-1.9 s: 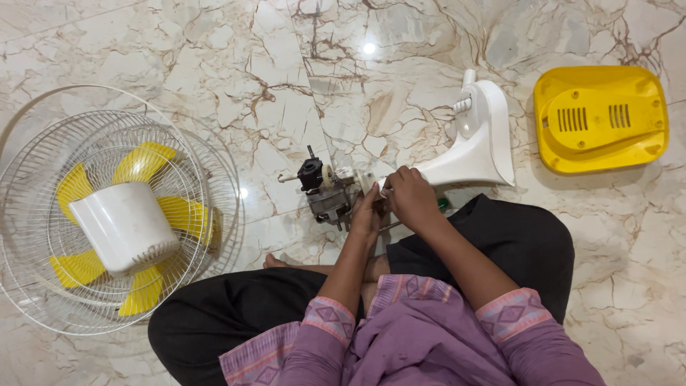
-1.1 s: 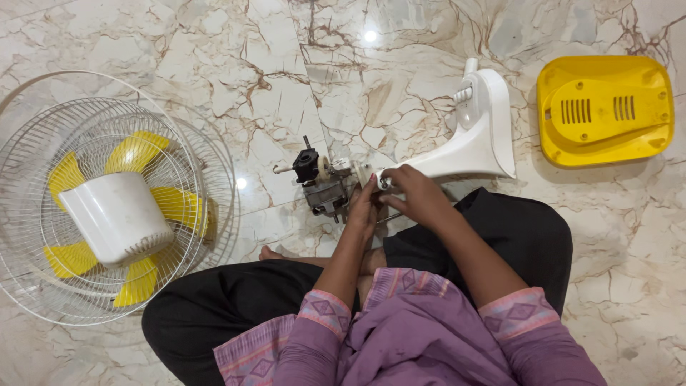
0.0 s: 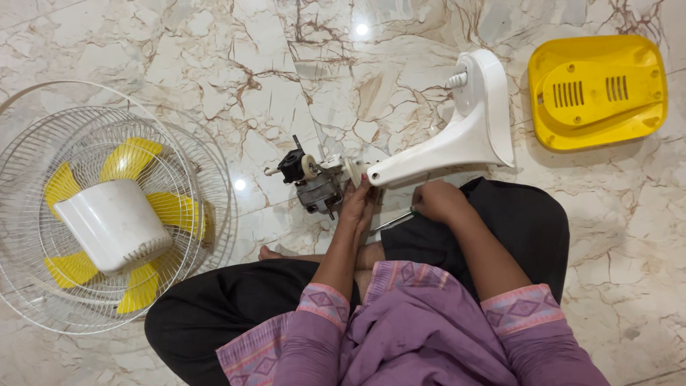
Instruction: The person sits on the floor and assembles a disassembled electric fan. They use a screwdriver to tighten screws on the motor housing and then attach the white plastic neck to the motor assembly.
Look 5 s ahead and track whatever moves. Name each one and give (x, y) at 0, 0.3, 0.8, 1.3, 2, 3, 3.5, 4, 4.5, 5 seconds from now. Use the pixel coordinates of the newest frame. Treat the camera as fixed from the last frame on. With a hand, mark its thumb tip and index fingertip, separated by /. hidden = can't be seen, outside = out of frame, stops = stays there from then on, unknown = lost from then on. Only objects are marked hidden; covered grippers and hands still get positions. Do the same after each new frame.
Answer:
white plastic fan neck stand: (467, 135) (468, 134) (459, 114) (460, 112) (457, 109) (453, 110) (448, 107) (457, 113) (469, 120) (470, 117)
left hand: (364, 177)/(364, 168) (364, 176)/(366, 169) (349, 178)/(361, 172) (357, 180)/(357, 176) (358, 179)/(359, 176) (352, 178)/(356, 176) (356, 178)/(358, 173) (351, 182)/(358, 181) (354, 185)/(359, 184) (358, 188)/(363, 183)
right hand: (416, 209)/(415, 204) (409, 178)/(420, 170) (427, 144)/(424, 135) (426, 142)/(424, 137) (431, 141)/(424, 141) (416, 141)/(417, 132) (410, 154)/(397, 155) (383, 175)/(378, 168) (384, 166)/(377, 167) (382, 155)/(371, 156)

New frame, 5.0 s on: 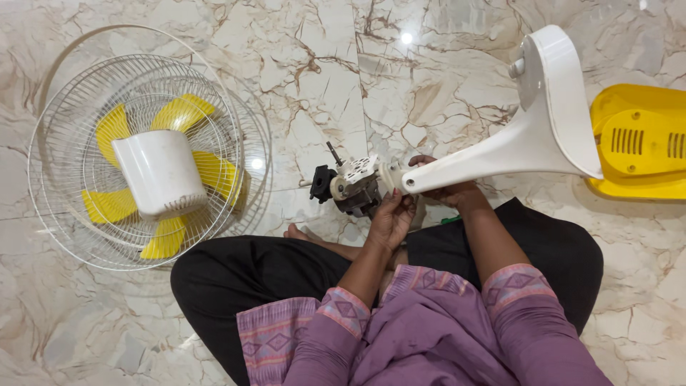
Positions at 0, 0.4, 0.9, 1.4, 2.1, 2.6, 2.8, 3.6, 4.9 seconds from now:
white plastic fan neck stand: (527, 140) (528, 136) (528, 152) (523, 146) (530, 114) (530, 122) (530, 121) (533, 120) (532, 126)
fan motor assembly: (356, 189) (356, 190) (354, 182) (356, 172) (360, 169) (358, 167) (359, 166) stops
left hand: (397, 189)/(402, 185) (396, 186)/(402, 185) (388, 184)/(395, 183) (409, 202)/(386, 186) (409, 167)/(406, 136) (405, 158)/(414, 132) stops
right hand: (426, 162)/(414, 161) (424, 162)/(415, 165) (428, 178)/(419, 170) (426, 176)/(422, 176) (433, 158)/(424, 166) (435, 155)/(422, 170) (436, 154)/(419, 171) (445, 156)/(427, 158) (430, 165)/(436, 160)

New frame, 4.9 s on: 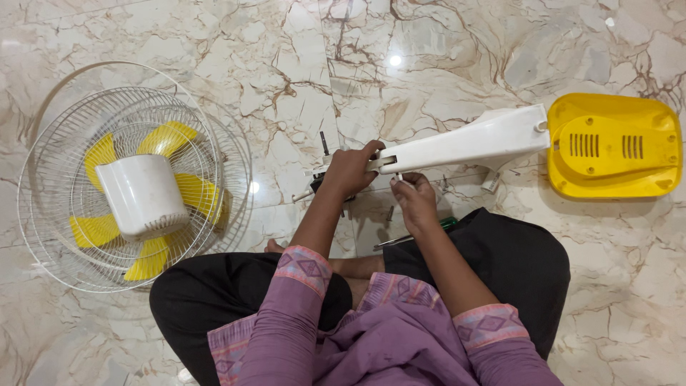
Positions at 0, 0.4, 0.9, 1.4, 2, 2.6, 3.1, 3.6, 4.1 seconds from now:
white plastic fan neck stand: (486, 139) (484, 140) (484, 143) (482, 145) (466, 150) (443, 143) (450, 149) (470, 156) (468, 159)
fan motor assembly: (328, 179) (327, 179) (327, 179) (325, 179) (318, 188) (311, 193) (306, 190) (299, 190) (305, 185)
small white tightening knob: (400, 177) (395, 179) (396, 180) (394, 182) (382, 198) hidden hidden hidden hidden
left hand: (375, 174)/(380, 148) (374, 173)/(380, 148) (375, 172)/(379, 151) (373, 175)/(377, 151) (362, 193)/(364, 167) (362, 204)/(355, 185) (356, 214)/(346, 174) (356, 212)/(350, 179) (354, 218)/(356, 186)
right hand: (398, 180)/(403, 175) (397, 178)/(404, 177) (408, 177)/(398, 175) (401, 182)/(397, 181) (391, 193)/(389, 187) (382, 206)/(382, 199) (399, 192)/(395, 179) (396, 211)/(397, 179) (401, 217)/(401, 177)

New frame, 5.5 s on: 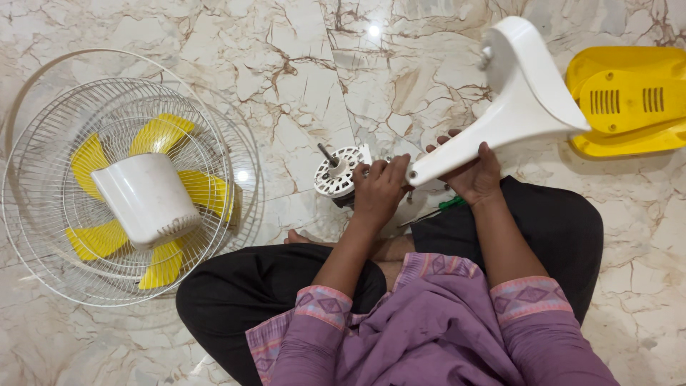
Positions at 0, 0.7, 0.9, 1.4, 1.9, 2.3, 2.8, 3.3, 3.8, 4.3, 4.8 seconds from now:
white plastic fan neck stand: (516, 109) (493, 100) (489, 100) (497, 108) (507, 110) (513, 108) (501, 107) (498, 108) (495, 107) (487, 105) (483, 103)
left hand: (410, 184)/(405, 154) (399, 187)/(391, 159) (396, 185)/(386, 158) (392, 178)/(388, 150) (395, 173)/(386, 147) (394, 173)/(385, 153) (395, 174)/(383, 144) (391, 175)/(383, 140) (384, 176)/(369, 140) (379, 181)/(366, 170) (373, 173)/(367, 171)
right hand: (484, 144)/(453, 132) (477, 136)/(455, 126) (468, 137)/(447, 128) (469, 134)/(451, 125) (469, 133)/(462, 121) (467, 133)/(461, 121) (455, 138)/(447, 125) (449, 141)/(440, 129) (445, 141)/(440, 127) (439, 139)/(433, 128) (436, 130)/(429, 127)

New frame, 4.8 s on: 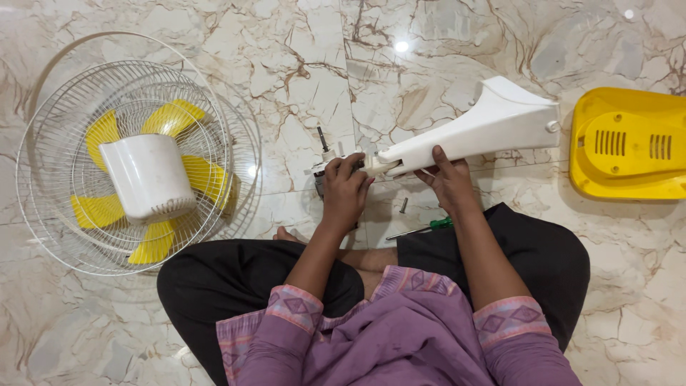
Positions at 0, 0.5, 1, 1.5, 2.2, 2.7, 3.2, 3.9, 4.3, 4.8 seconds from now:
fan motor assembly: (332, 178) (334, 175) (339, 181) (340, 183) (338, 181) (337, 182) (337, 185) (336, 189) (333, 191) (339, 193)
left hand: (372, 181)/(366, 178) (378, 177)/(367, 173) (380, 174)/(389, 145) (386, 172)/(387, 144) (385, 173)/(387, 143) (385, 172)/(386, 140) (384, 183)/(378, 137) (382, 186)/(379, 140) (383, 183)/(381, 142) (366, 187)/(361, 160)
right hand: (438, 148)/(433, 145) (417, 163)/(419, 153) (411, 176)/(416, 157) (404, 176)/(411, 170) (406, 179)/(415, 170) (425, 167)/(424, 161) (432, 155)/(428, 144) (422, 162)/(428, 149) (421, 158)/(422, 145) (423, 163)/(423, 152)

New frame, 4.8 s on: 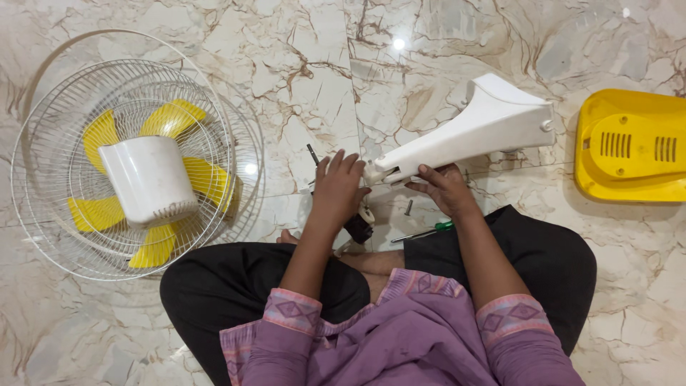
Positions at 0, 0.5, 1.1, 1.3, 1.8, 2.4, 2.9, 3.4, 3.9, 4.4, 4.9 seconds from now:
white plastic fan neck stand: (479, 127) (479, 121) (482, 122) (482, 121) (486, 123) (487, 128) (490, 129) (488, 129) (490, 133) stops
small white tightening knob: (402, 183) (402, 185) (405, 186) (406, 185) (404, 185) (405, 188) (409, 188) (408, 188) (406, 192) stops
left hand: (366, 192)/(360, 164) (363, 185)/(363, 163) (367, 188)/(368, 159) (370, 190)/(371, 156) (389, 190)/(383, 154) (389, 189)/(382, 158) (389, 189)/(384, 159) (391, 189)/(382, 159) (380, 194)/(385, 159) stops
right hand: (423, 167)/(423, 156) (421, 168)/(420, 157) (421, 165)/(422, 156) (422, 162)/(422, 153) (422, 165)/(422, 153) (395, 196)/(415, 187) (403, 185)/(395, 202) (399, 193)/(419, 183) (416, 184)/(403, 202) (406, 193)/(411, 190) (416, 187)/(401, 203)

